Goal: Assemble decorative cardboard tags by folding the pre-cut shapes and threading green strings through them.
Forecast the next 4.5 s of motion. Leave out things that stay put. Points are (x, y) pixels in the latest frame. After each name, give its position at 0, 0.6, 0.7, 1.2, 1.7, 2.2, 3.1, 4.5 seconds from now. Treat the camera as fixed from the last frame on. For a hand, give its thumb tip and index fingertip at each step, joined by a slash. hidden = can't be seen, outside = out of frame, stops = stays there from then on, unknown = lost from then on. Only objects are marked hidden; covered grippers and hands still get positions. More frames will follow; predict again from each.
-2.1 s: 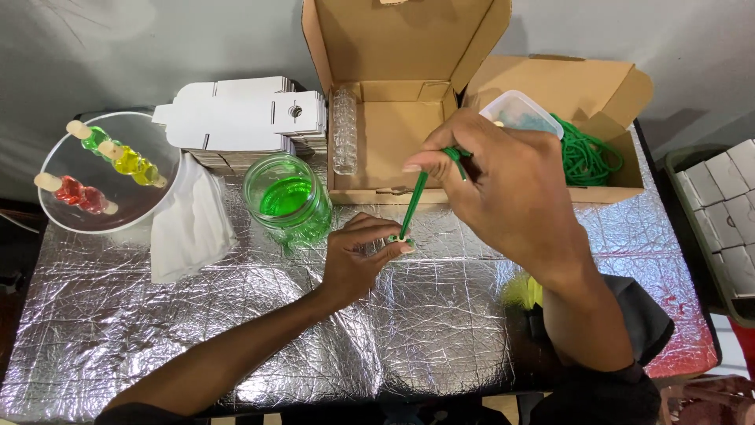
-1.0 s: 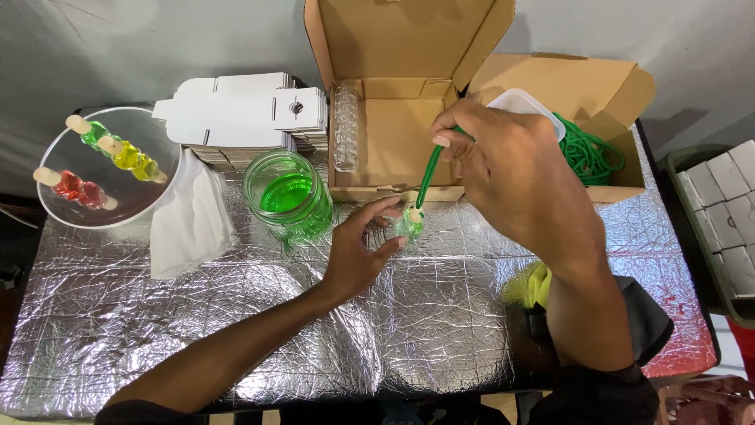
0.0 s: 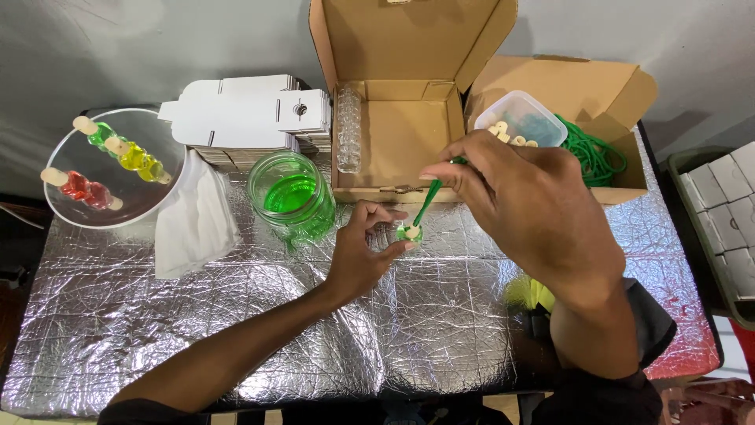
small green bottle with wooden cap and green cord: (409, 234) (408, 231) (409, 231) (410, 228) (408, 223) (407, 217) stops
left hand: (413, 244)/(389, 224) (408, 244)/(391, 215) (409, 244)/(396, 219) (397, 246)/(408, 243) (401, 244)/(405, 236) (401, 243)/(404, 228) (405, 245)/(385, 255) (403, 248)/(385, 257)
right hand: (436, 174)/(444, 176) (420, 160)/(459, 168) (419, 149)/(485, 163) (414, 187)/(429, 190) (418, 215)/(406, 206) (428, 209)/(400, 185) (583, 135)/(578, 146) (484, 156)/(485, 156)

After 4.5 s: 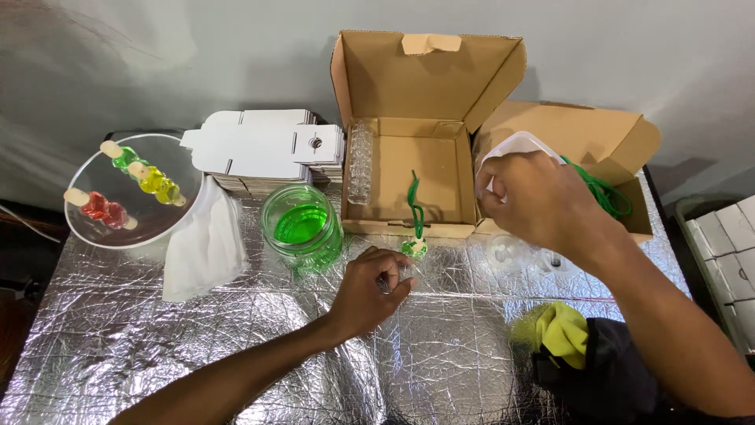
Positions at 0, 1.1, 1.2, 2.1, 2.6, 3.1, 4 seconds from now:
white and brown die-cut cardboard blank: (263, 144) (263, 144) (259, 145) (330, 113) (435, 342) (395, 332) (399, 334)
left hand: (409, 284)/(391, 293) (423, 323)/(399, 323) (422, 325)/(399, 322) (406, 284)/(391, 284) (425, 350)/(436, 312) (377, 323)/(388, 299) (404, 331)/(411, 313)
right hand: (492, 199)/(492, 199) (314, 187)/(310, 133) (322, 174)/(320, 142) (395, 109)/(420, 77) (464, 272)/(503, 286) (422, 325)/(433, 344) (393, 332)/(381, 316)

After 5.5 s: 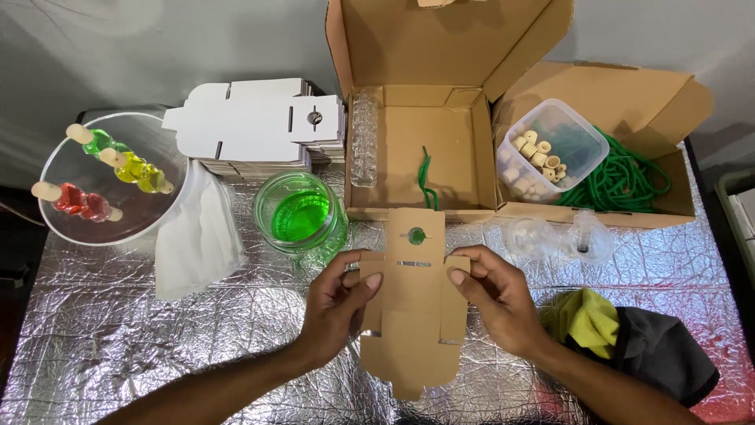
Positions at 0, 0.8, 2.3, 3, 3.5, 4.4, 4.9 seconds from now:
white and brown die-cut cardboard blank: (412, 307) (404, 352) (398, 364) (409, 372) (404, 365) (406, 355) (413, 363)
left hand: (376, 279)/(378, 261) (381, 303)/(400, 291) (381, 295)/(401, 278) (390, 312)/(401, 312) (379, 326)/(409, 300) (396, 307)/(403, 286) (383, 308)/(400, 295)
right hand: (454, 276)/(445, 266) (441, 301)/(424, 288) (436, 326)/(436, 345) (434, 329)/(433, 346) (437, 314)/(443, 333) (431, 308)/(426, 310) (436, 310)/(415, 285)

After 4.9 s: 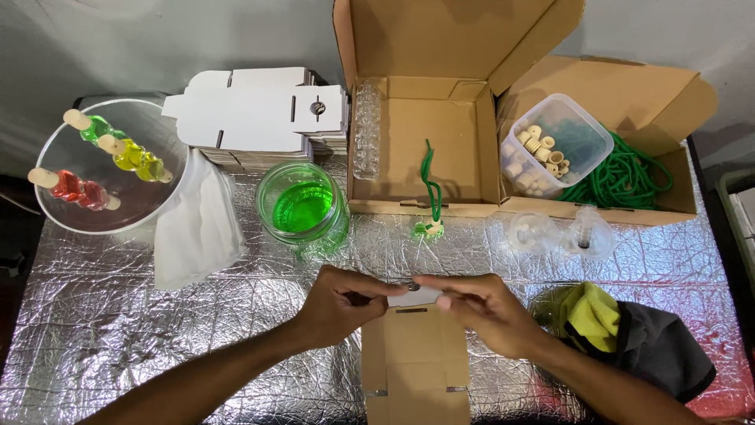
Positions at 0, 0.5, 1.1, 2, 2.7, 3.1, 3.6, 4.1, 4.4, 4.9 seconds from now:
white and brown die-cut cardboard blank: (414, 357) (406, 366) (405, 374) (420, 362) (413, 345) (415, 351) (421, 357) (426, 367) (432, 368) (426, 371)
left hand: (385, 302)/(402, 288) (386, 324)/(413, 295) (405, 311)/(391, 319) (405, 302)/(402, 308) (398, 283)/(395, 273) (399, 284)/(402, 276) (394, 292)/(401, 292) (404, 314)/(405, 324) (383, 317)/(407, 304) (414, 303)/(366, 323)
right hand: (438, 304)/(417, 279) (427, 317)/(417, 303) (423, 325)/(431, 327) (436, 303)/(453, 321) (435, 296)/(445, 292) (436, 287)/(438, 283) (459, 284)/(427, 283) (442, 305)/(430, 319) (436, 304)/(450, 334) (431, 304)/(443, 330)

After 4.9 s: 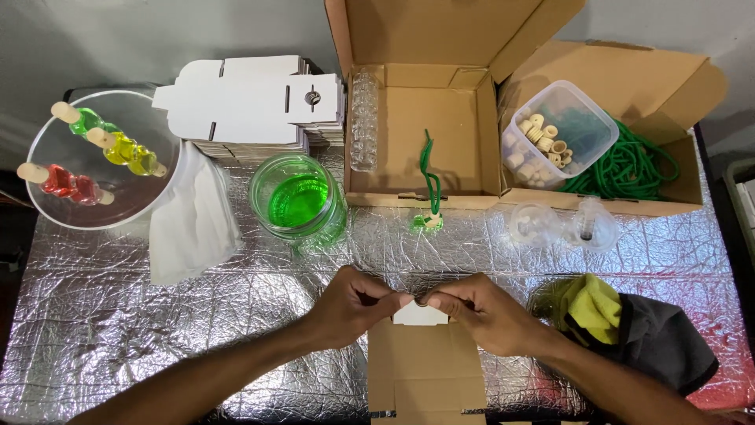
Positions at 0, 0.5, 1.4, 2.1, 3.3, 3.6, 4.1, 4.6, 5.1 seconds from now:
white and brown die-cut cardboard blank: (425, 366) (428, 364) (404, 355) (403, 344) (400, 340) (402, 343) (398, 336) (403, 338) (397, 350)
left hand: (412, 297)/(363, 318) (409, 292)/(361, 317) (407, 294)/(411, 283) (394, 278)/(400, 257) (394, 271)/(360, 295) (385, 282)/(369, 306) (377, 276)/(363, 303) (402, 293)/(403, 252) (402, 290)/(403, 275)
right hand: (429, 298)/(441, 323) (432, 287)/(439, 315) (440, 302)/(426, 277) (436, 284)/(432, 288) (463, 290)/(467, 307) (469, 287)/(456, 289) (429, 307)/(446, 252) (438, 291)/(437, 259) (433, 297)/(428, 279)

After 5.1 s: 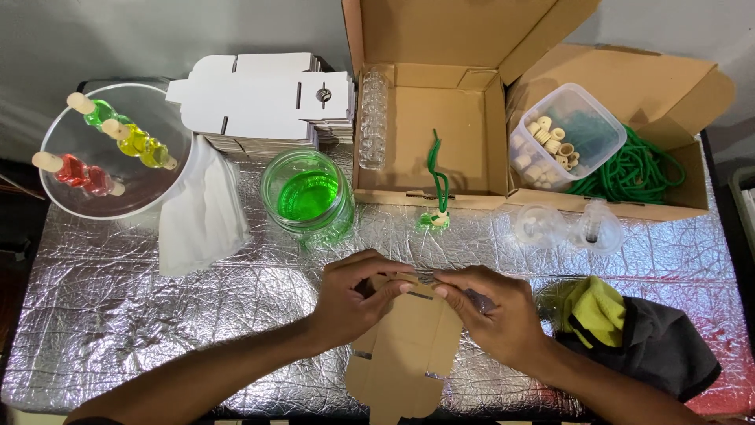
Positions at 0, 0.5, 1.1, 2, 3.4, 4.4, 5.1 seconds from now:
white and brown die-cut cardboard blank: (405, 344) (406, 355) (409, 348) (417, 336) (426, 346) (435, 345) (425, 341)
left hand: (411, 285)/(412, 270) (413, 285)/(398, 289) (414, 285)/(406, 279) (402, 282)/(408, 266) (409, 295)/(407, 277) (411, 281)/(416, 263) (414, 281)/(424, 261)
right hand: (440, 293)/(436, 275) (432, 302)/(425, 289) (434, 296)/(428, 273) (444, 291)/(468, 272) (446, 293)/(443, 270) (439, 279)/(434, 263) (432, 293)/(449, 306)

